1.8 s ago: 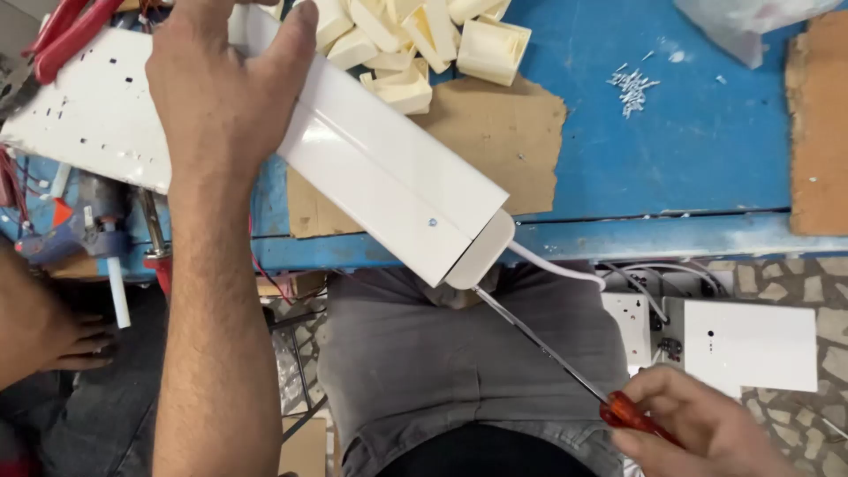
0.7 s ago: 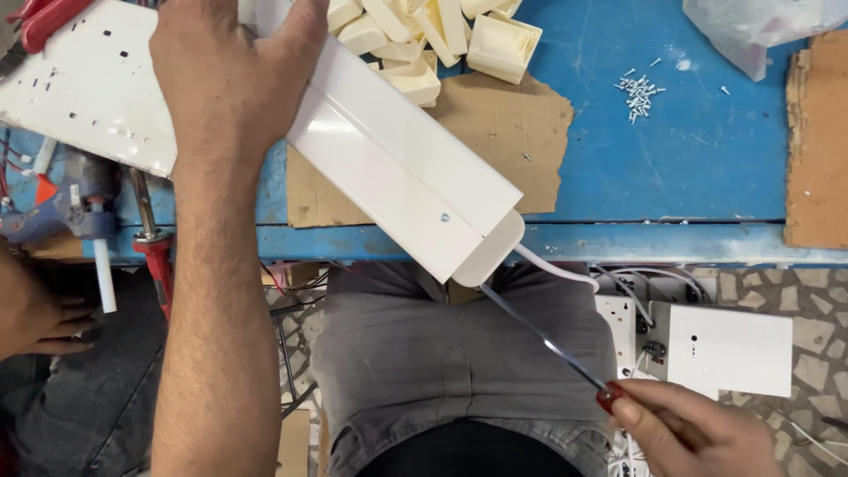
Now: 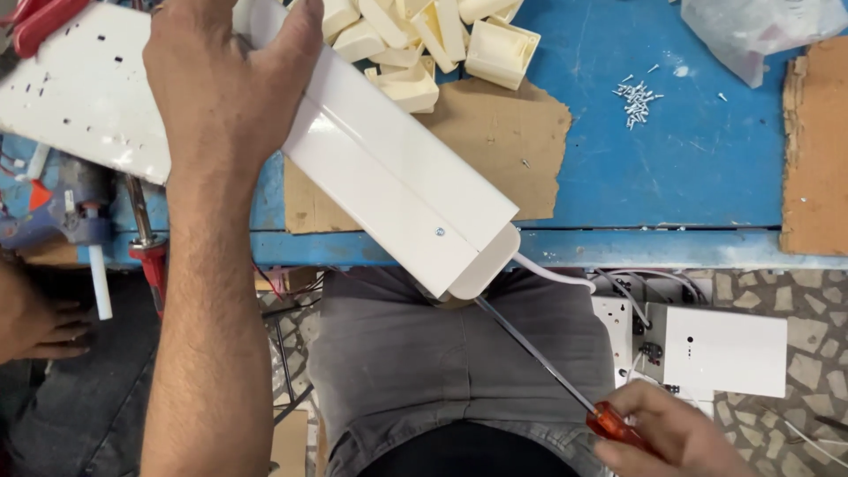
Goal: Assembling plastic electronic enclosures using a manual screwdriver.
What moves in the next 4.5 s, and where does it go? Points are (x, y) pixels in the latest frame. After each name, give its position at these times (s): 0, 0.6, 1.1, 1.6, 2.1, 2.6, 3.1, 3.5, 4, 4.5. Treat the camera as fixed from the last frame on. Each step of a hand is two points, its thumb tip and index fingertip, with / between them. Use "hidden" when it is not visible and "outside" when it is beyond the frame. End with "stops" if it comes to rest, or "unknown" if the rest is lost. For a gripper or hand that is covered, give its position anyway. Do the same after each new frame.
red-handled screwdriver: (592, 408) (602, 401) (598, 399) (594, 400) (595, 400) (589, 393) (598, 392) (603, 390) (639, 393) (667, 359)
right hand: (605, 442)/(609, 423) (613, 440)/(617, 401) (634, 403)/(635, 399) (634, 406)/(627, 419) (610, 428)/(620, 414) (605, 424)/(617, 402) (619, 409)/(623, 385) (604, 417)/(611, 397) (626, 398)/(638, 379) (677, 391)/(685, 364)

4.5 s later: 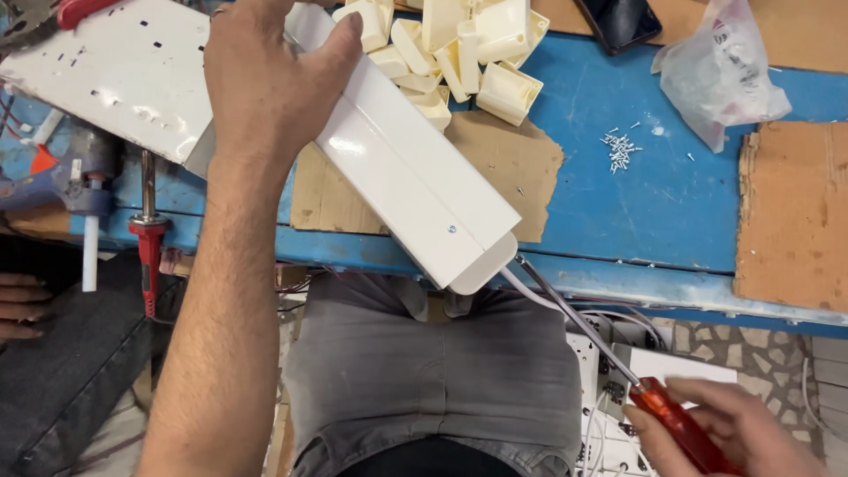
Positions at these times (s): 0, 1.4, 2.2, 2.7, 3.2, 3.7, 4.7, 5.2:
red-handled screwdriver: (636, 383) (646, 391) (637, 389) (637, 392) (641, 389) (640, 380) (655, 375) (659, 370)
left hand: (350, 33)/outside (347, 42)/outside (355, 39)/outside (351, 40)/(327, 5) (352, 45)/(317, 0) (357, 37)/outside (343, 47)/(324, 21) (350, 49)/(328, 26)
right hand: (644, 412)/(652, 388) (664, 433)/(673, 396) (669, 401)/(661, 415) (665, 391)/(654, 400) (670, 410)/(672, 386) (675, 398)/(629, 389) (674, 418)/(676, 379) (674, 402)/(690, 366)

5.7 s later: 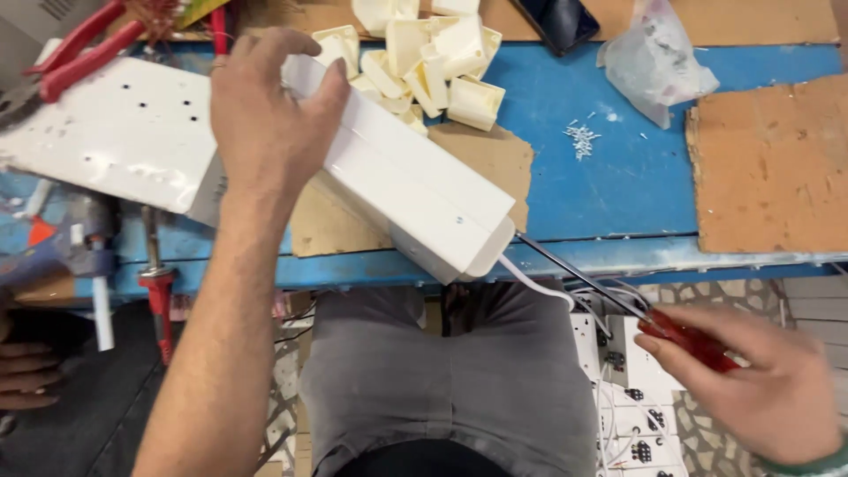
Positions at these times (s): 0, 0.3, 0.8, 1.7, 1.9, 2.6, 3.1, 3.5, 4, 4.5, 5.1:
red-handled screwdriver: (643, 317) (637, 316) (639, 312) (609, 353) (597, 353) (584, 353) (578, 346) (642, 292) (571, 199) stops
white enclosure with cable and end cap: (398, 170) (394, 175) (400, 173) (400, 170) (400, 167) (383, 169) (393, 169) (392, 165) (397, 165) (401, 156) (693, 294)
left hand: (333, 76)/(309, 53) (326, 82)/(310, 65) (334, 74)/(299, 44) (331, 76)/(297, 59) (337, 71)/(303, 71) (322, 96)/(313, 73) (333, 71)/(313, 53) (325, 67)/(310, 54) (326, 52)/(313, 43) (348, 204)/(309, 186) (618, 329)/(596, 284)
right hand: (654, 342)/(665, 309) (659, 336)/(650, 337) (668, 331)/(658, 334) (624, 379)/(632, 352) (612, 379)/(613, 352) (594, 368)/(601, 352) (599, 356)/(589, 372) (647, 316)/(659, 300) (445, 219)/(503, 114) (439, 219)/(474, 135) (736, 417)/outside

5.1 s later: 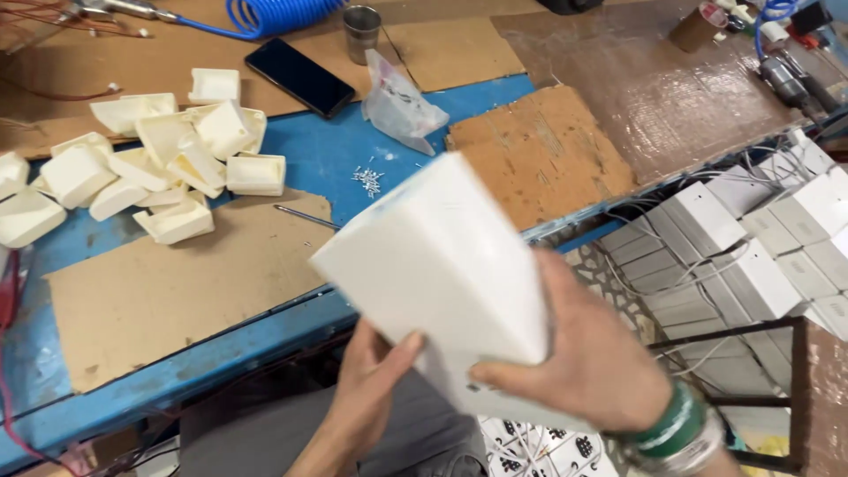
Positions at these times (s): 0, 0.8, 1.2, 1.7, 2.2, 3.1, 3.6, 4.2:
white enclosure with cable and end cap: (444, 285) (687, 101) (676, 91) (670, 82) (670, 84) (689, 87) (683, 83) (684, 81)
left hand: (408, 337)/(398, 304) (472, 255)/(492, 202) (479, 238)/(496, 195) (477, 239)/(495, 192) (475, 242)/(493, 194) (479, 241)/(497, 193) (483, 234)/(495, 191) (486, 238)/(496, 194)
right hand: (480, 373)/(517, 250) (689, 103)/(739, 69) (670, 75)/(690, 48) (675, 85)/(722, 49) (668, 92)/(712, 44) (700, 112)/(756, 69) (697, 107)/(751, 56) (699, 102)/(745, 61)

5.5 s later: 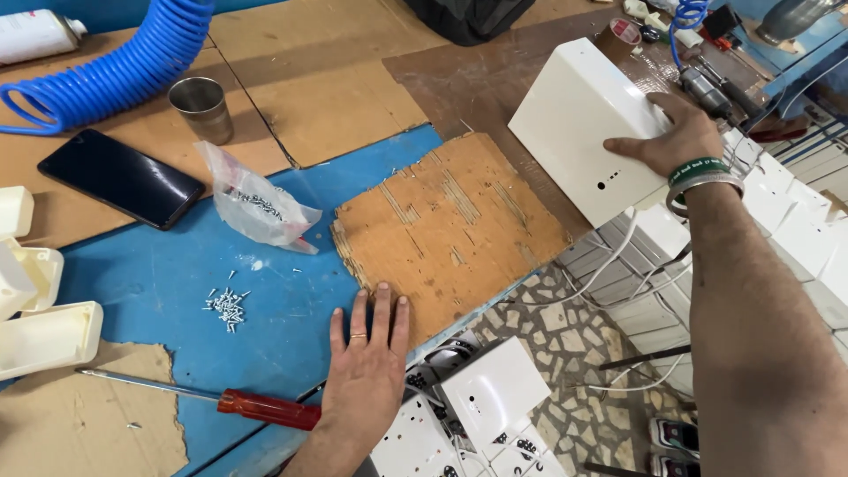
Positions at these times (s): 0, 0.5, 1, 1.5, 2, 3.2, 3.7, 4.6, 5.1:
white enclosure with cable and end cap: (594, 133) (505, 172) stops
white enclosure with cable and black terminal block: (494, 391) (494, 391) (494, 391) (494, 391) (494, 391) outside outside outside outside
left hand: (390, 358)/(399, 295) (394, 362)/(395, 304) (397, 360)/(398, 304) (398, 356)/(406, 298) (398, 352)/(405, 295) (452, 454)/(432, 371) outside unknown
right hand: (607, 150)/(652, 100) (515, 180)/(537, 153) (516, 396)/(521, 385) (439, 434)/(440, 434) (440, 383)/(430, 376) outside unknown

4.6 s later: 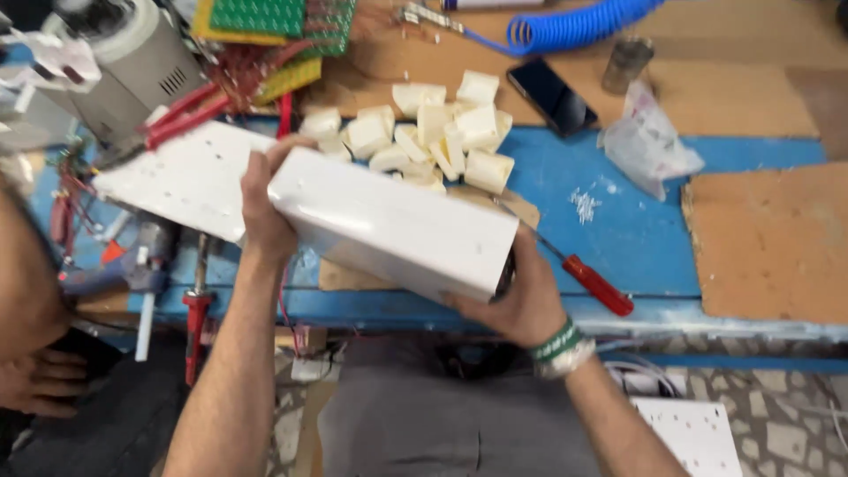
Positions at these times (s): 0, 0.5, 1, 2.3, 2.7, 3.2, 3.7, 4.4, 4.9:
white enclosure with cable and black terminal block: (395, 225) (407, 211) (398, 216) stops
cream plastic terminal cover: (488, 170) (488, 170) (500, 164) (527, 375) (525, 372) (522, 384) (529, 387) (518, 361) (509, 364)
left hand: (258, 153)/(312, 141) (469, 180)/(453, 163) (454, 172)/(447, 157) (555, 393)/(553, 359) (550, 390)/(549, 359) (543, 358)/(554, 350) (554, 362)/(559, 364) (552, 352)/(557, 345) (545, 354)/(553, 356)
right hand: (449, 295)/(493, 216) (502, 307)/(505, 219) (513, 182)/(522, 176) (599, 223)/(601, 214) (589, 210)/(591, 205) (617, 253)/(619, 252) (610, 220)/(611, 214) (577, 349)/(573, 344) (565, 360)/(557, 333)

